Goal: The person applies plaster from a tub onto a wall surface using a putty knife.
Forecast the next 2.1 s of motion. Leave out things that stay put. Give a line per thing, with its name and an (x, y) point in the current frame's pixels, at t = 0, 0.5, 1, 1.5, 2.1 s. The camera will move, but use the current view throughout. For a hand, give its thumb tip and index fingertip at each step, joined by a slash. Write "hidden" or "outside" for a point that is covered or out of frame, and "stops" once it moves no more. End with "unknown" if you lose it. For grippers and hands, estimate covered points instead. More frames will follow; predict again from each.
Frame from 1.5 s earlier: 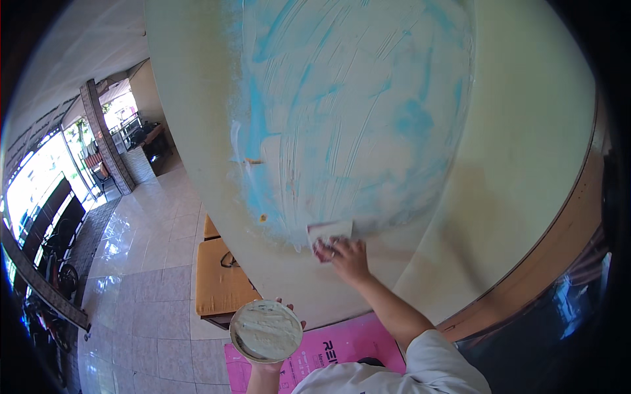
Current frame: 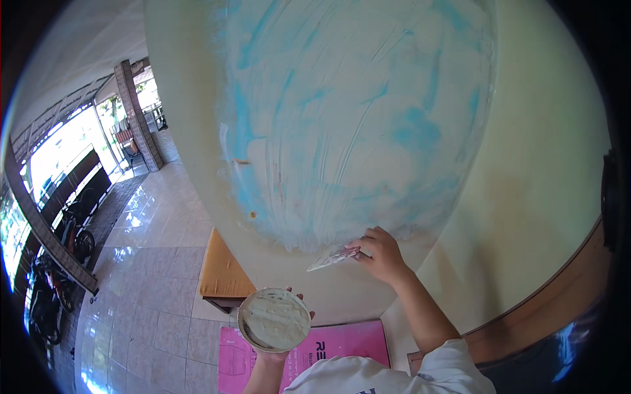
red plaster-covered putty knife: (334, 257) (319, 276) (319, 286) (307, 275) (309, 289)
left hand: (245, 315)/(270, 290) (234, 319)/(255, 289) (237, 311)/(268, 285) (244, 307)/(275, 285) (241, 317)/(266, 285)
right hand: (354, 252)/(351, 245) (329, 266)/(319, 263) (327, 271)/(313, 268) (321, 261)/(313, 255) (316, 281)/(316, 269)

